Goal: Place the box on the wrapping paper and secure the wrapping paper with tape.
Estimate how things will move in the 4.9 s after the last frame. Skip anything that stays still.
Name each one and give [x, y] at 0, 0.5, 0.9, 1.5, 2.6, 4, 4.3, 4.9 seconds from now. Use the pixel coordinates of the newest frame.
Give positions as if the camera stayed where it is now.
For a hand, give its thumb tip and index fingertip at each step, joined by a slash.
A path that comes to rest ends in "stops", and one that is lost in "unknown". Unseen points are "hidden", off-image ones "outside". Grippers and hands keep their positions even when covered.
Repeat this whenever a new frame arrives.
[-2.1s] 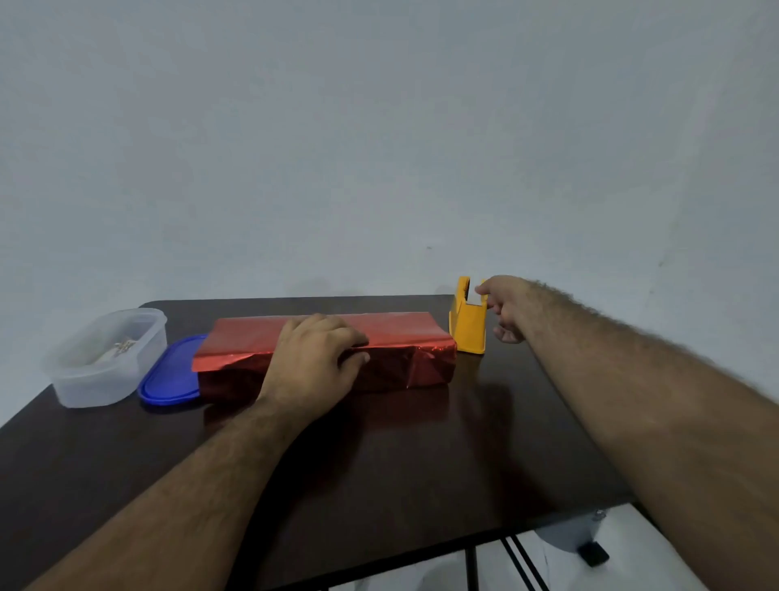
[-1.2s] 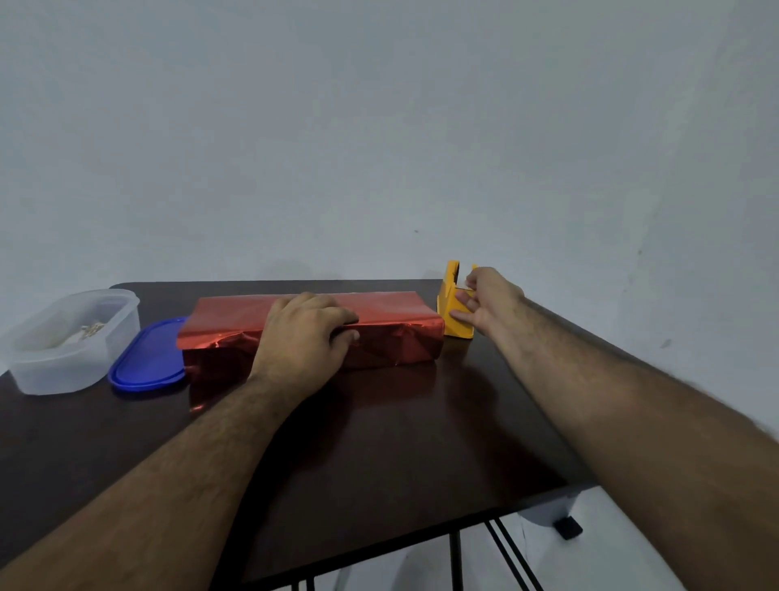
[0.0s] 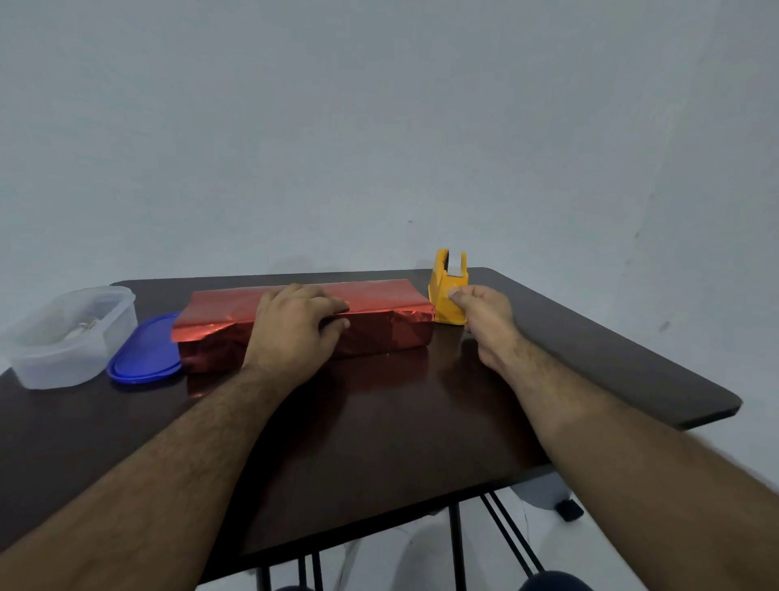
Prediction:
box wrapped in red foil paper: [326, 317] [326, 317] [326, 317] [331, 317] [351, 319] stops
piece of clear tape: [454, 294] [397, 312] [393, 324] [354, 318] [360, 319] [357, 315] hidden hidden
left hand: [344, 318]/[345, 303] [385, 316]/[381, 306] [385, 320]/[385, 326] [355, 317]/[348, 329] [358, 322]/[352, 329] [357, 307]/[330, 306] [346, 305]/[328, 301] [365, 304]/[351, 299]
right hand: [452, 293]/[451, 299] [401, 314]/[410, 317] [397, 325]/[412, 333] [391, 305]/[383, 282] [387, 316]/[384, 299] [372, 316]/[382, 304] [382, 319]/[383, 303] [421, 297]/[420, 283]

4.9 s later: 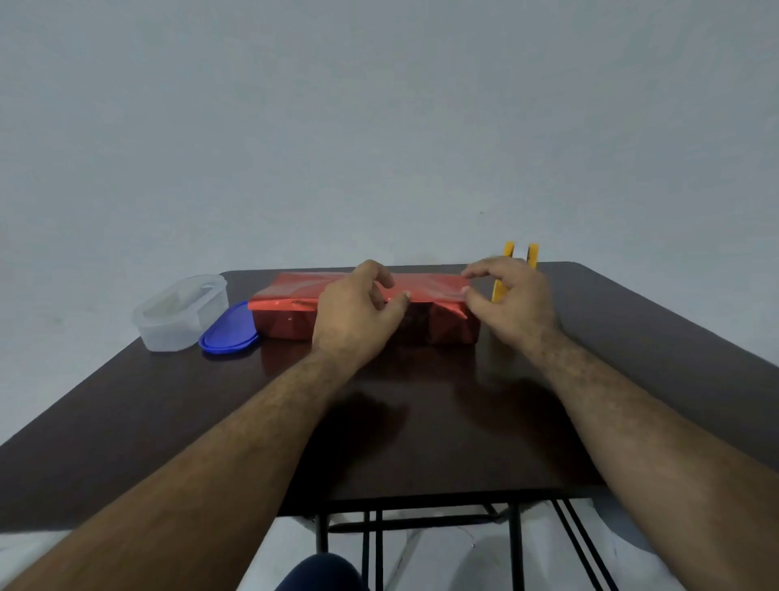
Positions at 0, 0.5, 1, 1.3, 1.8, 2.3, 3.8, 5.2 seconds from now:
box wrapped in red foil paper: [371, 303] [361, 282] [361, 282] [361, 282] [361, 282] [361, 282] [361, 282] [331, 306]
piece of clear tape: hidden hidden hidden hidden [516, 260] [510, 281] [426, 221] [311, 335]
left hand: [404, 296]/[389, 291] [503, 250]/[496, 257] [513, 266]/[504, 271] [517, 267]/[504, 268] [512, 256]/[510, 261] [507, 295]/[501, 291] [425, 216]/[427, 222] [296, 305]/[310, 291]
right hand: [467, 291]/[467, 277] [505, 292]/[532, 275] [502, 288]/[531, 275] [501, 287]/[531, 275] [502, 285]/[530, 277] [508, 308]/[530, 280] [431, 228]/[433, 234] [328, 339]/[326, 343]

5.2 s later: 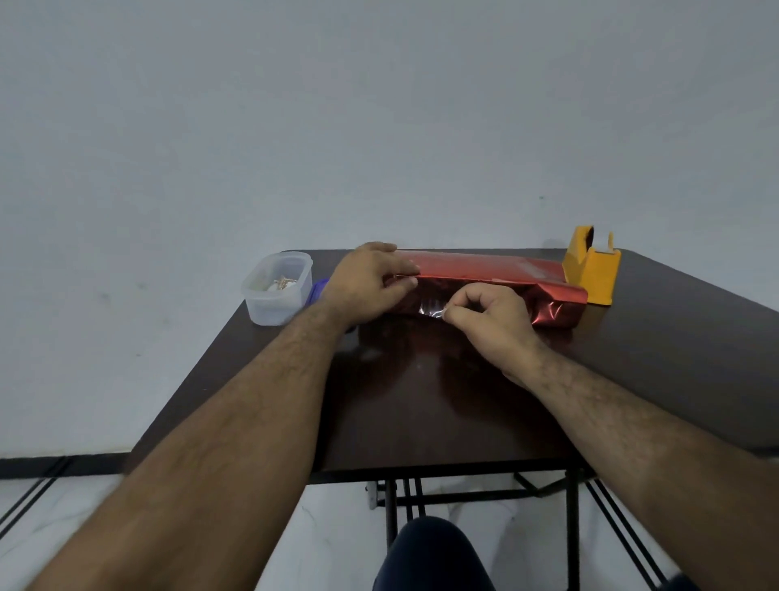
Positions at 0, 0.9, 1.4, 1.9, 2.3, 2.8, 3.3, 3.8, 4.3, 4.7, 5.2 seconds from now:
piece of clear tape: [432, 311] [438, 295] [418, 300] [411, 295] [411, 293] [414, 291] [419, 290] hidden hidden hidden hidden
left hand: [410, 282]/[416, 268] [408, 289]/[406, 275] [401, 293]/[405, 273] [398, 292]/[402, 270] [398, 291]/[402, 271] [397, 292]/[403, 271] [416, 291]/[407, 274] [410, 290]/[402, 276] [401, 287]/[395, 249] [413, 281]/[401, 268] [406, 264]/[378, 229]
right hand: [448, 314]/[450, 318] [452, 300]/[457, 308] [421, 301]/[435, 309] [419, 296]/[430, 303] [420, 291]/[432, 303] [425, 284]/[437, 306] [429, 282]/[448, 312] [422, 289]/[443, 253] [454, 291]/[463, 256] [428, 312]/[444, 256] [412, 302]/[426, 265]

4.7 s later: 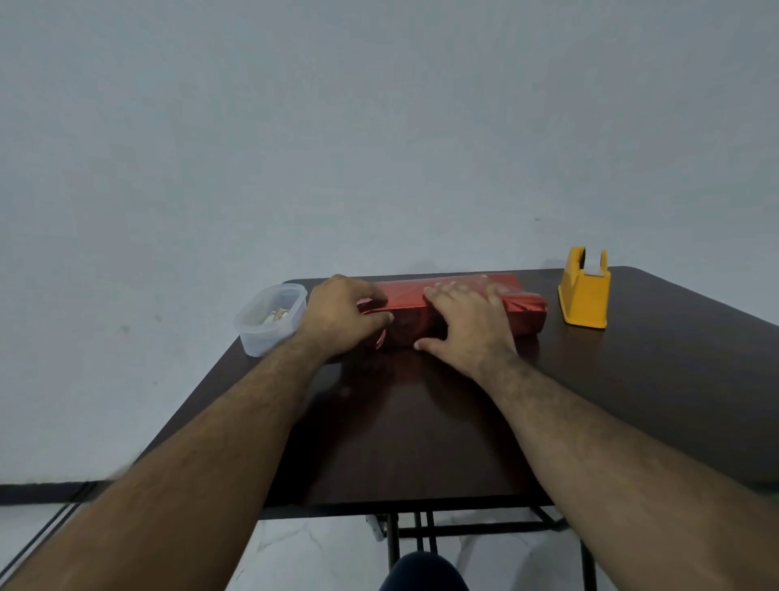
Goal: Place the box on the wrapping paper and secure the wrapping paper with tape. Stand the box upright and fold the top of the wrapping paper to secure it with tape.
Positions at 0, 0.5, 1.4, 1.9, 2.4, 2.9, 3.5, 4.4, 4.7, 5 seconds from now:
box wrapped in red foil paper: [421, 307] [439, 302] [457, 307] [453, 264] [441, 234] [439, 261] [420, 216] [456, 267] [459, 271] [464, 271]
left hand: [394, 312]/[385, 299] [386, 296]/[360, 263] [398, 285]/[383, 290] [418, 236]/[376, 240] [425, 265]/[410, 235] [417, 296]/[423, 268] [415, 243]/[406, 232] [442, 298]/[419, 245] [405, 207]/[413, 202] [415, 209]/[428, 205]
right hand: [412, 341]/[427, 285] [396, 332]/[412, 295] [412, 320]/[420, 256] [411, 241]/[474, 218] [452, 212]/[469, 203] [445, 281]/[462, 256] [443, 313]/[469, 246] [507, 200]/[486, 199] [497, 200]/[481, 199] [483, 210]/[476, 195]

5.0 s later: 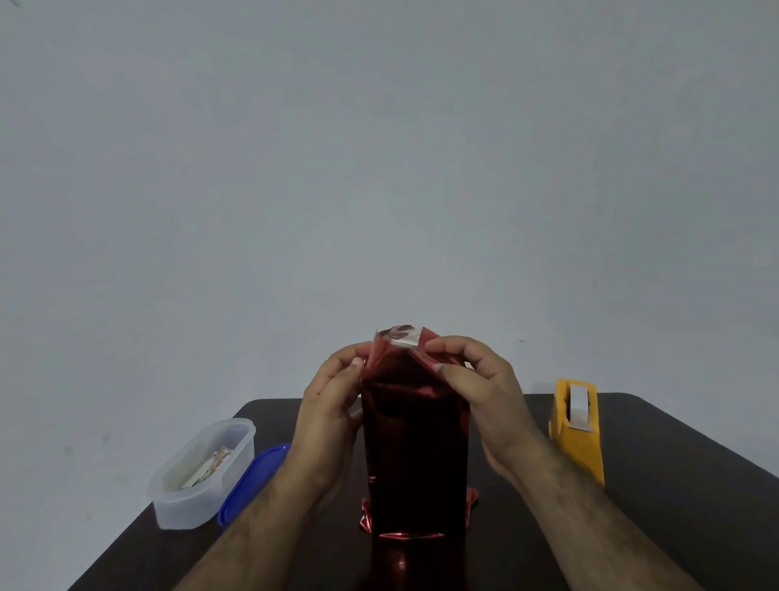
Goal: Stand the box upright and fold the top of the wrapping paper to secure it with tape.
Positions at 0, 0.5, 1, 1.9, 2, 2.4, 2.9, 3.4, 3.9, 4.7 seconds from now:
left hand: [361, 361]/[379, 353] [391, 372]/[400, 346] [401, 380]/[410, 346] [392, 366]/[399, 358] [402, 379]/[406, 356] [403, 380]/[409, 346] [410, 366]/[414, 344] [425, 377]/[427, 349] [427, 384]/[420, 348] [427, 380]/[424, 357]
right hand: [436, 365]/[428, 348] [432, 381]/[423, 351] [421, 368]/[416, 334] [421, 363]/[410, 347] [430, 348]/[408, 345] [430, 370]/[429, 351] [412, 405]/[417, 349] [416, 412]/[425, 350] [476, 345]/[474, 343] [584, 423]/[589, 424]

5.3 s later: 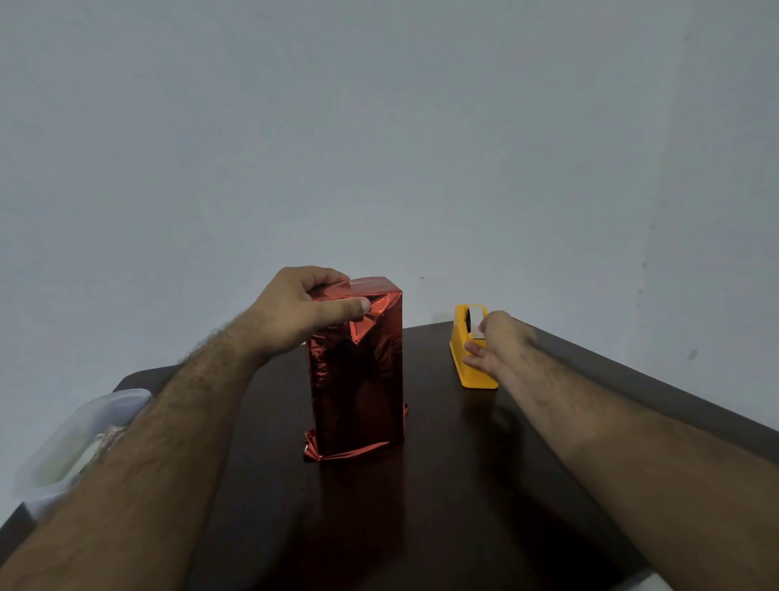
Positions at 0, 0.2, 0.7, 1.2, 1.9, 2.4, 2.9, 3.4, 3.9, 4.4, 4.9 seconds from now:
piece of clear tape: hidden hidden [481, 336] [482, 346] [422, 280] [348, 273] [338, 280] [345, 285] [330, 281] [336, 286] hidden
right hand: [485, 332]/[487, 324] [480, 327]/[482, 327] [478, 344]/[482, 344] [478, 351]/[483, 354] [427, 285]/[430, 288] [352, 268]/[350, 272] [339, 276]/[347, 280] [353, 288]/[361, 278] [336, 275]/[334, 276] [333, 287]/[344, 285] unknown

